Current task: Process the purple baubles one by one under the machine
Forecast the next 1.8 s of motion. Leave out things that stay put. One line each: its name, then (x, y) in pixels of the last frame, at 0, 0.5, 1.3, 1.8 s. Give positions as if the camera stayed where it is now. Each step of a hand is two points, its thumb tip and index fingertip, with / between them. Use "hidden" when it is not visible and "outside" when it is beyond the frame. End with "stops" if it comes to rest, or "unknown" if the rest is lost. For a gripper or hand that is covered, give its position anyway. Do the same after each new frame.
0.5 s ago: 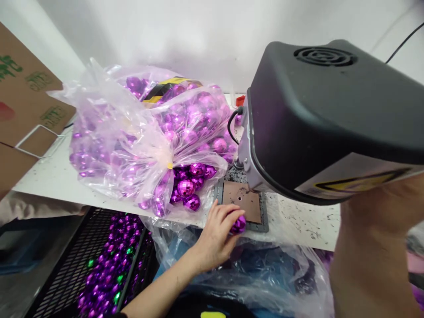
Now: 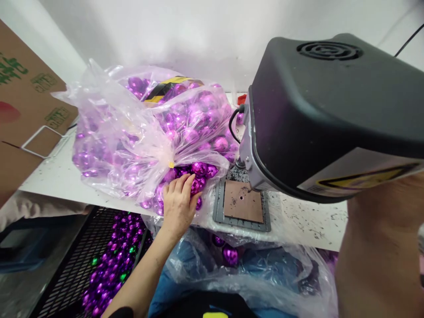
purple bauble: (197, 184) (225, 197) (244, 196) (244, 197)
left hand: (199, 191)/(194, 175) (230, 199)/(225, 185) (252, 203)/(247, 190) (252, 206)/(249, 188)

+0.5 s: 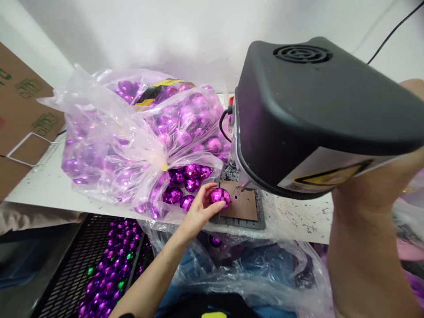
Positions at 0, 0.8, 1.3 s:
purple bauble: (220, 198) (239, 195) (240, 196)
left hand: (224, 200)/(220, 186) (247, 202)/(242, 189) (247, 205)/(243, 188)
right hand: (380, 94)/(343, 119) (376, 90)/(347, 120) (337, 197)/(335, 190)

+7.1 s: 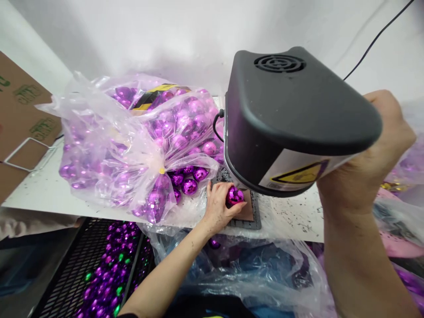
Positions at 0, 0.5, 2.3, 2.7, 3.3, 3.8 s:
purple bauble: (235, 197) (234, 197) (209, 264) hidden hidden hidden
purple bauble: (200, 174) (200, 174) (200, 174) (203, 175) (220, 196) (232, 196)
left hand: (243, 201)/(237, 188) (244, 205)/(238, 187) (213, 212)/(215, 192) (205, 179)/(204, 165) (228, 204)/(223, 185) (237, 203)/(234, 186)

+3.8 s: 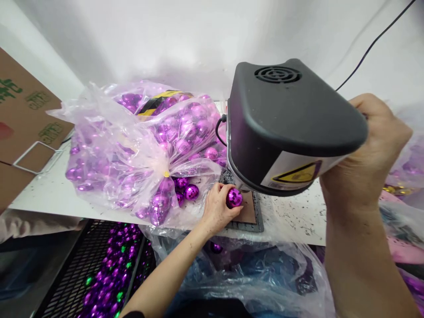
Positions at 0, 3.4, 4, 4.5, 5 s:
red machine lever handle: hidden hidden hidden (376, 142) (329, 227)
purple bauble: (191, 192) (225, 198) (237, 200) stops
left hand: (239, 205)/(236, 189) (224, 195)/(225, 188) (242, 204)/(238, 192) (244, 206)/(240, 192) (246, 209)/(239, 190)
right hand: (323, 107)/(318, 126) (345, 110)/(323, 127) (336, 104)/(323, 127) (337, 127)/(327, 135) (299, 207)/(304, 208)

